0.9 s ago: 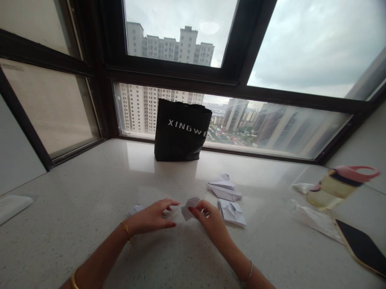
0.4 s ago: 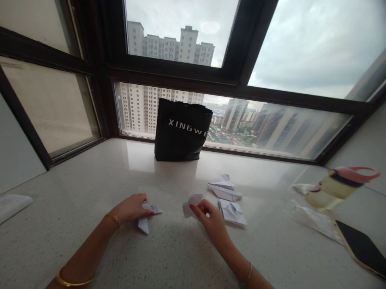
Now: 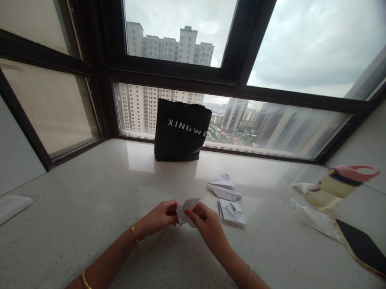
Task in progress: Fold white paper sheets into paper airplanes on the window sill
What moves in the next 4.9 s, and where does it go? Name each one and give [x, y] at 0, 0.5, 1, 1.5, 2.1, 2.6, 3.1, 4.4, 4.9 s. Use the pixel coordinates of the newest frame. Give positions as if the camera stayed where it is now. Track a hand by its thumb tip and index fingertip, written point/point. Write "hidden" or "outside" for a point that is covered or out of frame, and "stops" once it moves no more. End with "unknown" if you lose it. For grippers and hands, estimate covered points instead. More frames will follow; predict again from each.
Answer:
folded white paper airplane: [190, 208] [189, 207] [188, 207] [188, 207] [191, 206] [188, 208] [184, 207] [236, 246] [239, 235]
left hand: [184, 221]/[185, 215] [184, 219]/[186, 210] [184, 208]/[184, 211] [185, 207]/[186, 212] [187, 219]/[185, 220] [189, 219]/[187, 197] [183, 220]/[187, 199] [187, 222]/[192, 217] [180, 208]/[185, 207]
right hand: [187, 210]/[191, 217] [189, 209]/[192, 217] [190, 209]/[194, 213] [190, 208]/[196, 212] [190, 210]/[196, 192] [192, 206]/[194, 207] [187, 210]/[191, 211] [246, 245]/[248, 245] [212, 229]/[202, 213]

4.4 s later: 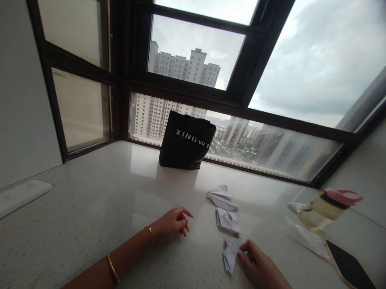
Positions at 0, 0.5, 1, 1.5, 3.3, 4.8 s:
folded white paper airplane: [230, 254] [233, 245] stops
left hand: [187, 224]/[191, 221] [181, 211]/[186, 210] [179, 213]/[180, 206] [178, 213]/[181, 206] [176, 215]/[180, 207] [176, 207]/[179, 205]
right hand: [240, 255]/[241, 256] [209, 234]/[200, 219] [175, 233]/[174, 217] [174, 237]/[172, 219] [174, 232]/[173, 219] [175, 232]/[177, 215]

